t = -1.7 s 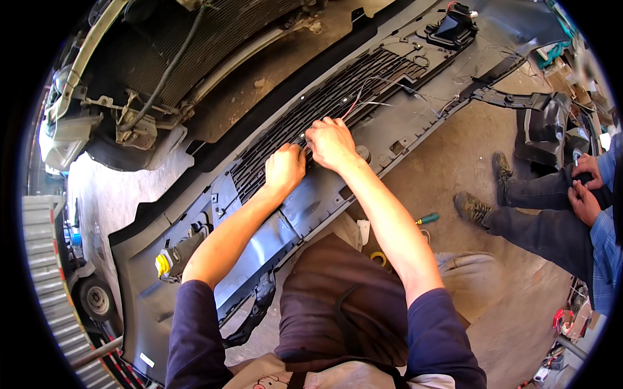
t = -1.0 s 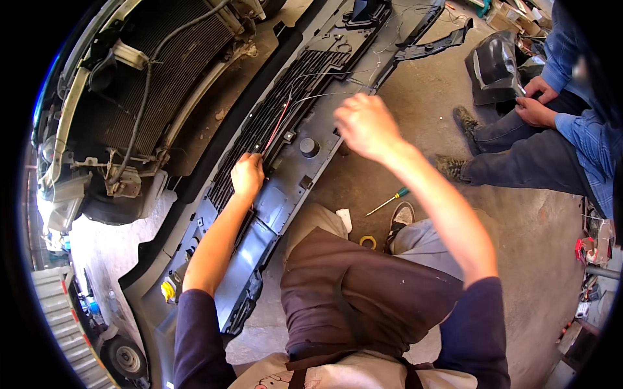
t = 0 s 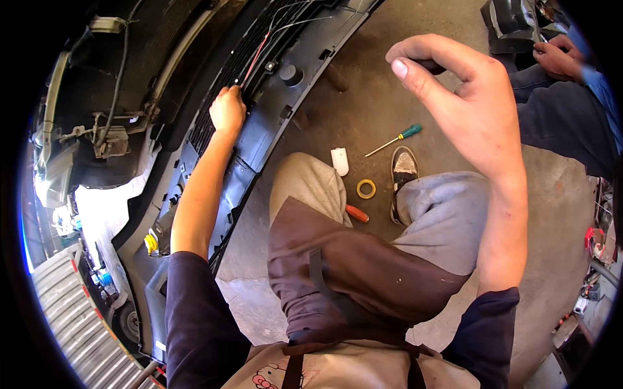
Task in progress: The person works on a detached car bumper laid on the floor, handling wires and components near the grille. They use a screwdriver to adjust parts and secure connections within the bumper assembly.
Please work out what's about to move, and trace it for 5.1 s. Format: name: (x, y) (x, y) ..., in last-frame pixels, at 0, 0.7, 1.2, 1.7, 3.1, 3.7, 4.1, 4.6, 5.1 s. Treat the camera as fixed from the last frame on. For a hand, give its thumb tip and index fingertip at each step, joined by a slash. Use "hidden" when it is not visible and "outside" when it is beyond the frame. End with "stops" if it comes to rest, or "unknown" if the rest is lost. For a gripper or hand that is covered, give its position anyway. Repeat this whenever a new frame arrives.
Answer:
red and black wire: (240, 88) (245, 85) (250, 89) (246, 92) (245, 101) (245, 101) (247, 101) (247, 105) (241, 109)
yellow tape roll: (366, 189) (366, 189) (370, 187) (365, 181) (274, 59) (282, 80) (277, 71) (290, 70) (382, 99)
left hand: (238, 92)/(239, 91) (246, 95)/(246, 91) (250, 98)/(250, 90) (245, 94)/(248, 90) (246, 98)/(245, 93) (245, 102)/(245, 97) (248, 101)/(249, 97) (247, 106)/(247, 101) (244, 110)/(243, 105)
right hand: (402, 67)/(404, 59) (395, 211)/(395, 208) (367, 199)/(368, 188) (364, 191)/(370, 184) (275, 61)/(281, 61) (287, 92)/(291, 83) (279, 77)/(287, 73) (298, 78)/(302, 72) (382, 104)/(387, 100)

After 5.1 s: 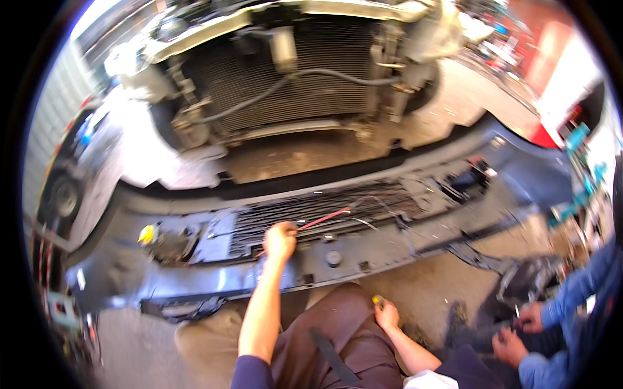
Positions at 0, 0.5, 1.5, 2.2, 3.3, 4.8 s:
red and black wire: (292, 230) (302, 234) (326, 228) (324, 227) (328, 228) (306, 235)
left hand: (293, 233)/(296, 229) (302, 234)/(305, 231) (327, 230)/(325, 224) (327, 230)/(322, 224) (328, 225)/(326, 223) (288, 244)/(295, 245)
right hand: (375, 304)/(380, 302) (370, 304)/(370, 300) (332, 227)/(333, 219) (332, 230)/(337, 227) (332, 236)/(335, 232) (318, 232)/(326, 231)

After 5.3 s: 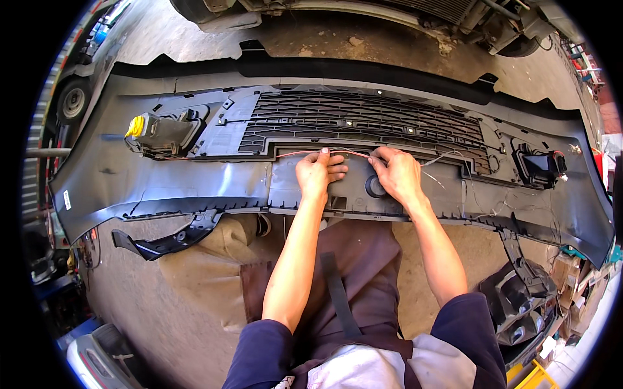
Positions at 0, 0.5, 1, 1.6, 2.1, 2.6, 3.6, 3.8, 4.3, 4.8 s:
red and black wire: (339, 151) (345, 155) (345, 152) (345, 151) (342, 152) (338, 151) (328, 149) (328, 149) (327, 155) (324, 157)
left hand: (326, 148)/(330, 154) (328, 148)/(330, 151) (329, 146)/(329, 152) (355, 149)/(360, 151) (362, 150)/(368, 151) (337, 146)/(348, 148) (192, 148)/(196, 157) (190, 147)/(194, 154) (185, 153)/(188, 156) (175, 154)/(179, 156)
right hand: (372, 160)/(378, 158) (389, 167)/(394, 167) (389, 161)/(398, 161) (391, 162)/(399, 163) (394, 161)/(401, 162) (394, 162)/(401, 165) (391, 168)/(400, 169) (393, 168)/(402, 169) (392, 175)/(398, 172) (382, 168)/(388, 167)

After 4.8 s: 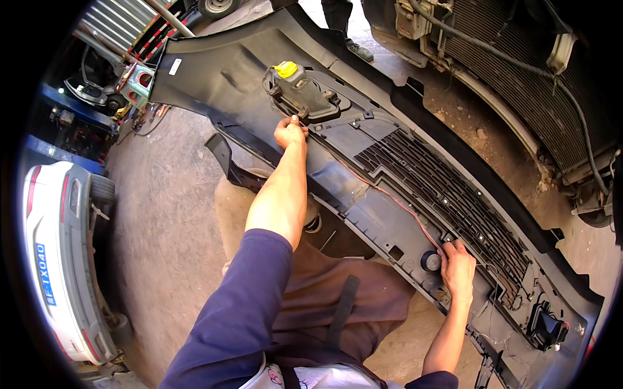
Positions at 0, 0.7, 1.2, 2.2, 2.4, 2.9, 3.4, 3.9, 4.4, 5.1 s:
left hand: (295, 115)/(296, 119) (298, 116)/(295, 119) (309, 128)/(306, 126) (333, 151)/(327, 148) (340, 163)/(334, 156) (345, 162)/(343, 159) (353, 169)/(356, 167) (365, 181)/(368, 179) (373, 186)/(377, 184) (374, 187)/(380, 185)
right hand: (442, 251)/(447, 252) (442, 248)/(448, 250) (389, 210)/(395, 199) (381, 195)/(385, 197) (381, 190)/(388, 195) (383, 189)/(389, 195) (384, 188)/(389, 193) (385, 196)/(390, 196) (401, 210)/(406, 209) (411, 213)/(414, 213)

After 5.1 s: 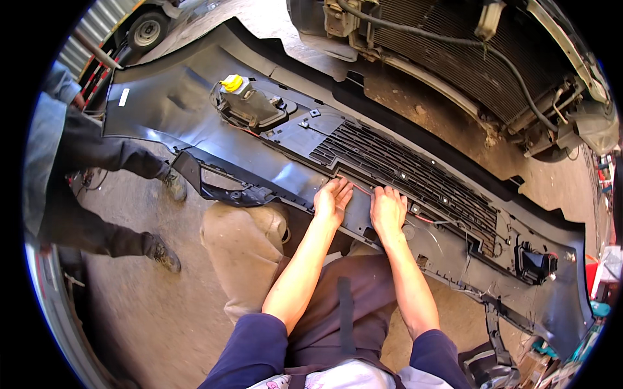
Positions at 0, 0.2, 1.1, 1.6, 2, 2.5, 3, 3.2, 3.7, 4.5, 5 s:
red and black wire: (375, 194) (369, 193) (383, 191) (384, 196) (388, 199) (386, 195) (385, 193) (384, 191) (378, 188) (381, 190) (382, 192)
left hand: (334, 181)/(337, 178) (334, 178)/(341, 176) (340, 173)/(348, 172) (370, 187)/(371, 183) (386, 198)/(385, 189) (387, 216)/(390, 201) (388, 219)/(389, 200) (386, 217)/(386, 196) (359, 197)/(353, 178) (367, 205)/(360, 180) (370, 207)/(369, 186)
right hand: (374, 195)/(378, 195) (370, 195)/(372, 193) (417, 219)/(419, 218) (420, 218)/(423, 220) stops

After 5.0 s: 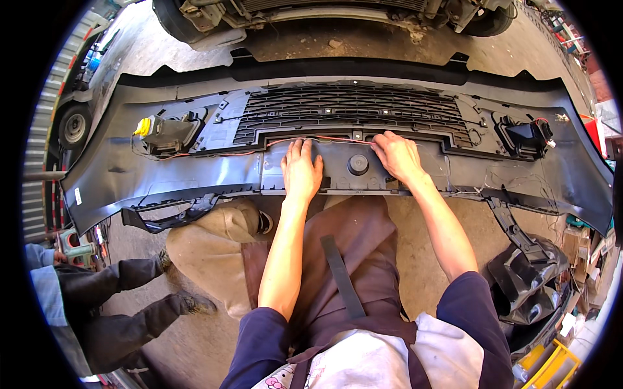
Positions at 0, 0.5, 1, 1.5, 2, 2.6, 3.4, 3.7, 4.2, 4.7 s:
red and black wire: (321, 138) (318, 138) (311, 147) (314, 146) (322, 143) (319, 143) (315, 138) (314, 133) stops
left hand: (318, 157)/(306, 139) (331, 151)/(333, 139) (337, 149)/(334, 145) (339, 148)/(339, 144) (346, 144)/(344, 141) (346, 144)/(344, 139) (342, 136)/(341, 132) (339, 127)/(338, 124) (352, 124)/(352, 120) (356, 123)/(355, 120)
right hand: (375, 147)/(381, 145) (375, 146)/(378, 144) (379, 150)/(378, 146) (378, 148)/(376, 143) (379, 150)/(380, 142) (376, 146)/(375, 143) (378, 135)/(377, 130) (375, 125)/(374, 121) (377, 126)/(374, 119) (374, 122)/(376, 122)

